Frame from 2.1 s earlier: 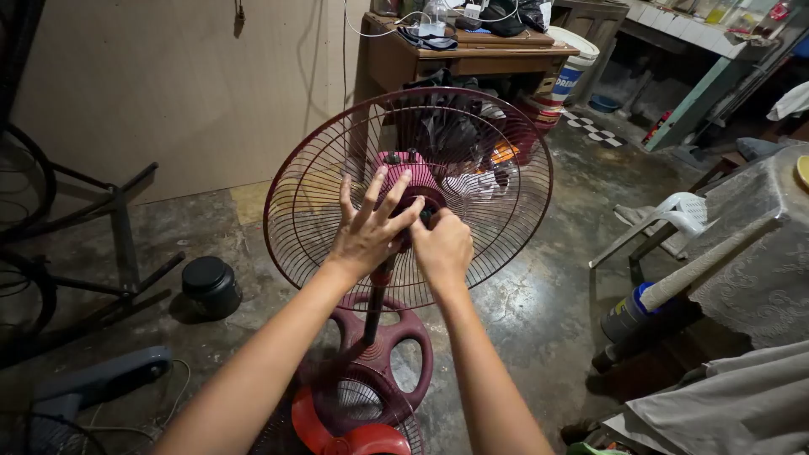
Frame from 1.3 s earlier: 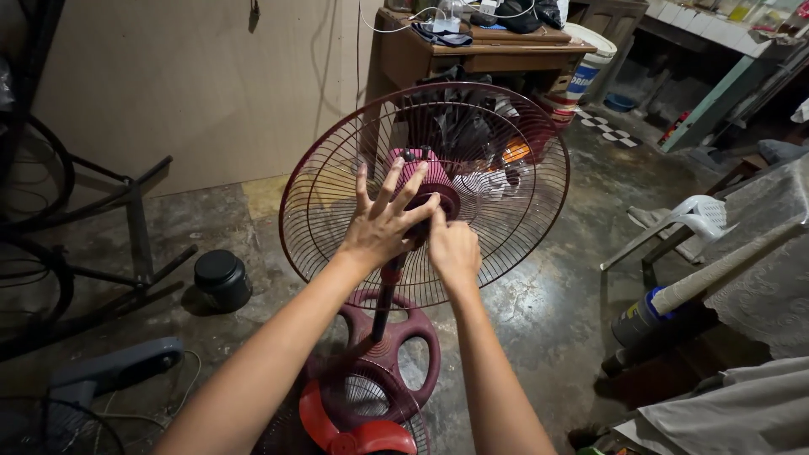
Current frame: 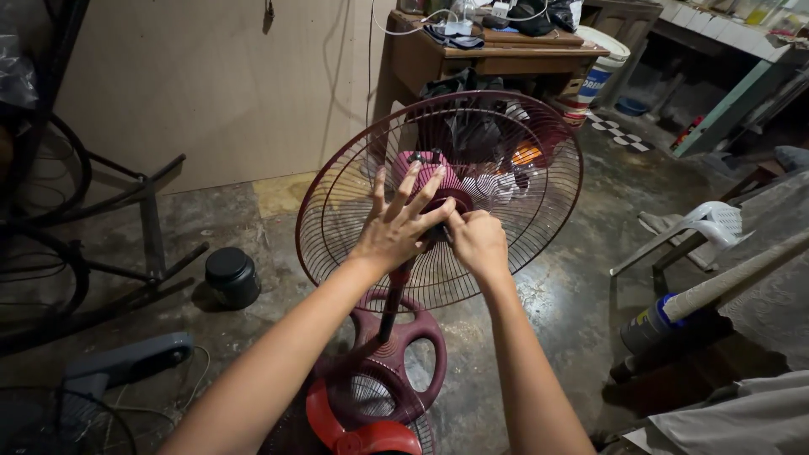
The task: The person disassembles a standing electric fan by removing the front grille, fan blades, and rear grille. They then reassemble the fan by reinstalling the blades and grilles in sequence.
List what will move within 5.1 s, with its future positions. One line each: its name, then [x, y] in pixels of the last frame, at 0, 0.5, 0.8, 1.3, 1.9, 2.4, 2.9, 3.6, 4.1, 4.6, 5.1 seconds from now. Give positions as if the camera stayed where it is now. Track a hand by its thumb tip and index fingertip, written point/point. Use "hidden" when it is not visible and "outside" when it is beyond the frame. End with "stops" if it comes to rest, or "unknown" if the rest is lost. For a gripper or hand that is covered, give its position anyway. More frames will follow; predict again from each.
red three-blade fan propeller: [350, 442] [350, 442] [350, 442] [350, 442] [350, 442] [349, 451] [365, 429] [336, 439] [352, 414] [395, 391] [503, 369]
left hand: [428, 242]/[453, 202] [425, 240]/[454, 201] [420, 236]/[456, 196] [332, 361]/[357, 305] [290, 415]/[287, 386] [285, 396]/[296, 376] [362, 436]/[353, 382] [340, 412]/[337, 389] [384, 437]/[338, 371] [425, 396]/[397, 349] [452, 374]/[450, 342]
right hand: [448, 207]/[458, 229] [462, 210]/[458, 231] [462, 209]/[451, 233] [423, 358]/[416, 369] outside outside [392, 449]/outside outside [397, 448]/[389, 404] [411, 420]/[402, 364] [497, 362]/[471, 332]

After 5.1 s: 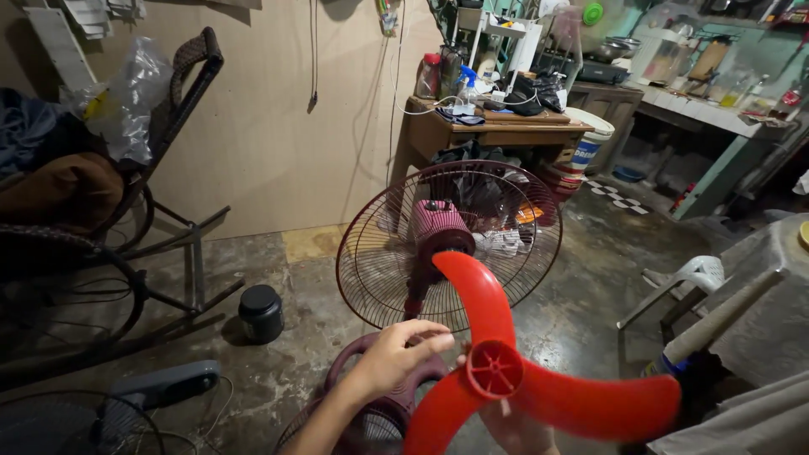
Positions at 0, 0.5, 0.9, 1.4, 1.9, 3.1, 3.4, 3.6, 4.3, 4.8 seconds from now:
red three-blade fan propeller: [494, 370] [513, 340] [517, 311] [532, 344] [504, 335] [503, 332] [496, 340] [496, 339] [491, 339] [498, 334]
left hand: [447, 344]/[448, 333] [485, 385]/[479, 308] [476, 353]/[483, 278] [514, 392]/[519, 366] [489, 350]/[495, 375] [451, 277]/[455, 288] stops
right hand: [488, 362]/[468, 342] [547, 350]/[516, 326] [594, 312]/[545, 289] [521, 373]/[580, 308] [493, 378]/[533, 329] [489, 372]/[522, 347] [477, 380]/[512, 352] [476, 381]/[510, 352] [475, 380]/[509, 349] [502, 380]/[518, 337]

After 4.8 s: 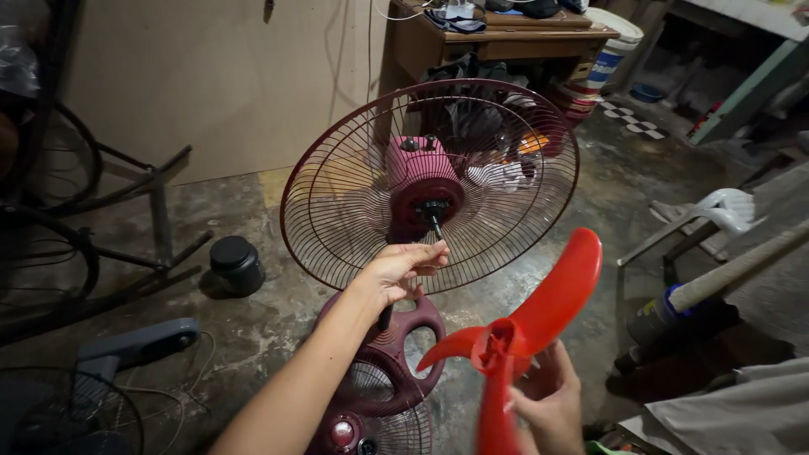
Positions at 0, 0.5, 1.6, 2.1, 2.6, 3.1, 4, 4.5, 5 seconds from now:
red three-blade fan propeller: [501, 348] [515, 297] [568, 305] [595, 342] [504, 306] [446, 265] [442, 250] [438, 243] [438, 237]
left hand: [441, 243]/[442, 253] [435, 245]/[442, 248] [360, 280]/[377, 276] [372, 276]/[386, 273] [348, 275]/[359, 270] [302, 249]/[272, 218] [304, 248]/[325, 215] stops
right hand: [501, 383]/[523, 325] [510, 331]/[539, 277] [584, 344]/[575, 299] [668, 363]/[584, 318] [493, 326]/[530, 295] [424, 281]/[460, 260] [420, 265]/[454, 247] [414, 255]/[450, 234] [415, 254]/[448, 227]

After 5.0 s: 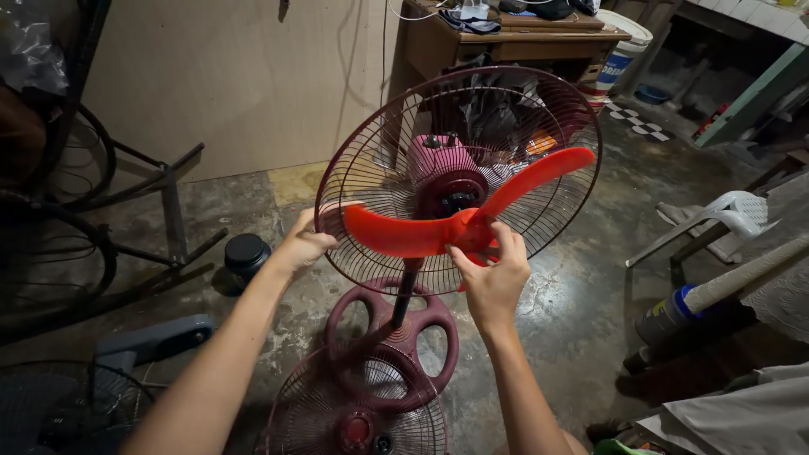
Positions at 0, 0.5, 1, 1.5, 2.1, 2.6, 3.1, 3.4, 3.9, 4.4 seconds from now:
left hand: [338, 244]/[354, 210] [330, 240]/[359, 197] [323, 241]/[360, 191] [331, 241]/[362, 194] [329, 237]/[359, 181] [332, 244]/[366, 190] [330, 234]/[348, 186] [329, 223]/[341, 190] [319, 298]/[305, 239] [312, 323]/[308, 293]
right hand: [450, 245]/[482, 219] [451, 253]/[480, 224] [448, 248]/[481, 221] [450, 248]/[483, 224] [453, 245]/[484, 228] [448, 239]/[480, 226] [451, 243]/[481, 223] [458, 243]/[485, 220] [400, 362]/[402, 360] outside/[380, 439]

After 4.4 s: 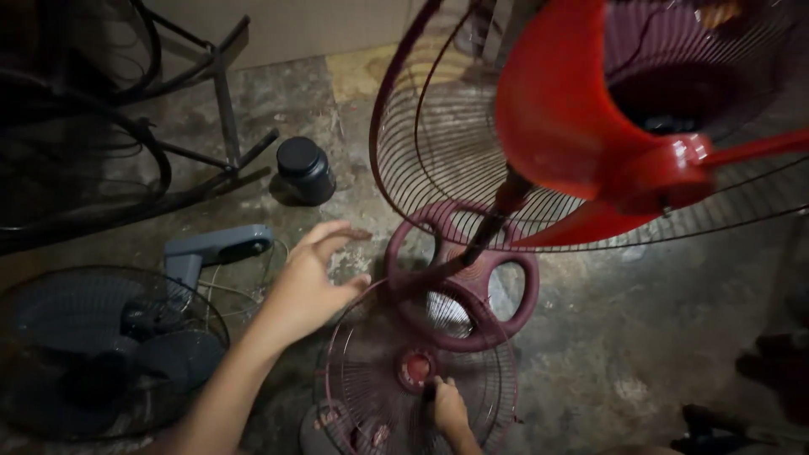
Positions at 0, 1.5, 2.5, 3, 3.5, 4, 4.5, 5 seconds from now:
red three-blade fan propeller: [657, 174] [657, 174] [657, 174] [642, 176] [639, 171] [649, 172] [652, 162] [648, 169]
small black blade cap: [431, 392] [723, 377] [761, 264] [755, 272] [759, 257] [710, 236] [727, 230] [744, 253]
left hand: [364, 278]/[362, 236] [579, 296]/[591, 207] [512, 173]/[434, 6] [484, 145]/[475, 87] [485, 147]/[483, 130] [481, 144]/[479, 127] [478, 150]/[477, 131] [473, 149]/[475, 133]
right hand: [431, 393]/[430, 375] [630, 291]/[620, 263] [617, 230]/[655, 219] [639, 246]/[681, 229] [634, 238]/[681, 207] [705, 209]/[612, 243] [638, 208]/[621, 233] [626, 219]/[637, 239]

